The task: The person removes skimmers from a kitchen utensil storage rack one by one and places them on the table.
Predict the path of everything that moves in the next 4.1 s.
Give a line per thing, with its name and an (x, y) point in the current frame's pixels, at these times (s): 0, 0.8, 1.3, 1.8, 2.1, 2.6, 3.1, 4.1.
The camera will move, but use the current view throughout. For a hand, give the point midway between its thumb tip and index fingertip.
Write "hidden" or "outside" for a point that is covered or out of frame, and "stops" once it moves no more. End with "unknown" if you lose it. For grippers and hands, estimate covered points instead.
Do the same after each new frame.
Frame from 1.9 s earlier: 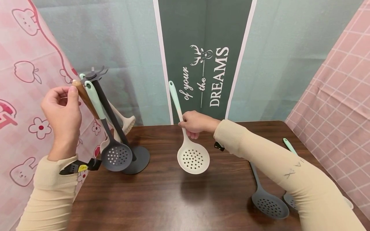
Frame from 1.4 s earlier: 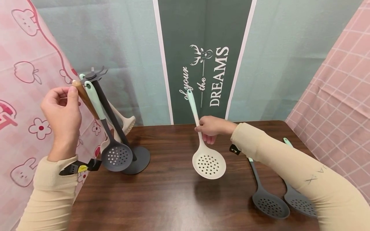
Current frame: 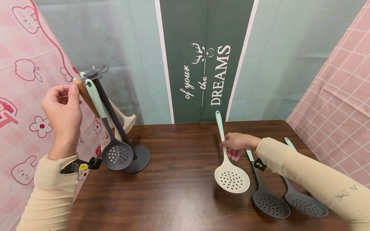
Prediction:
cream skimmer with mint handle: (227, 162) (227, 176) (228, 182) (228, 187) stops
right hand: (228, 150) (229, 166) (229, 173) (230, 178) (231, 179) (232, 179) (233, 178) (220, 170)

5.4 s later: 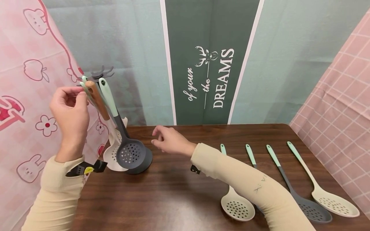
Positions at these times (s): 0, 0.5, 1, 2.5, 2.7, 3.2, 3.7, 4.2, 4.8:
dark gray skimmer with mint handle: (123, 133) (123, 133) (123, 134) (126, 132) (128, 132) (129, 129) (131, 130) (133, 131) (150, 132)
right hand: (155, 140) (142, 130) (124, 123) (120, 123) (121, 122) (123, 121) (125, 121) (127, 124) (144, 122)

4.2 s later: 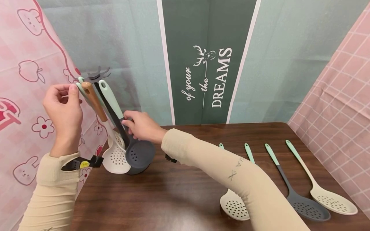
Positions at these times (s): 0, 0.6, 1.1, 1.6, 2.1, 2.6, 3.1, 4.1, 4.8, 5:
dark gray skimmer with mint handle: (128, 133) (145, 133) (161, 137) (173, 144) (180, 154) (187, 160) (193, 168) (197, 179) stops
right hand: (125, 125) (142, 123) (161, 125) (174, 129) (182, 138) (189, 145) (196, 152) (200, 164) (201, 167) (202, 168)

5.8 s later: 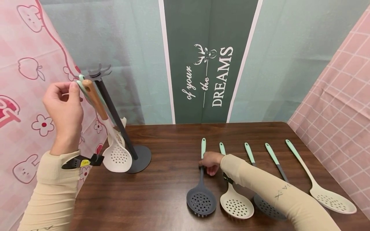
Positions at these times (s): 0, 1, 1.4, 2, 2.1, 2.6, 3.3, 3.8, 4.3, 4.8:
white skimmer with wooden handle: (112, 132) (112, 132) (112, 132) (112, 132) (112, 132) (112, 132) (112, 132) (125, 133) stops
left hand: (75, 82) (74, 82) (76, 82) (77, 84) (78, 84) (84, 86) (72, 80) (75, 79) stops
right hand: (206, 169) (202, 164) (191, 154) (174, 141) (171, 138) (152, 129) (124, 117) (115, 121) (117, 123) (119, 122)

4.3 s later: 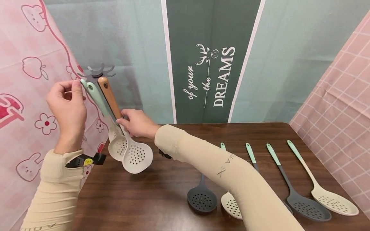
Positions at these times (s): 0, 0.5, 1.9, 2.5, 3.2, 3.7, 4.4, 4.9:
white skimmer with wooden handle: (127, 133) (129, 132) (136, 131) (144, 131) (157, 140) (163, 150) (165, 164) (169, 169)
right hand: (119, 122) (121, 122) (128, 121) (139, 119) (156, 122) (163, 132) (166, 146) (172, 152)

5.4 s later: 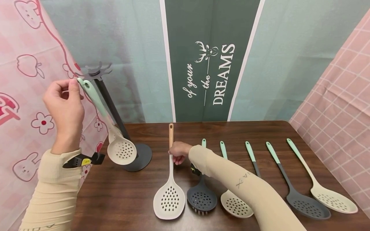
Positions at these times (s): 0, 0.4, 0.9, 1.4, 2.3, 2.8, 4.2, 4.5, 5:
cream slotted ladle with mint handle: (114, 128) (114, 128) (114, 128) (114, 128) (114, 128) (114, 128) (124, 127) (124, 128) (124, 130)
right hand: (174, 157) (177, 158) (177, 160) (179, 161) (181, 161) (174, 151) (127, 123) (124, 123) (122, 130)

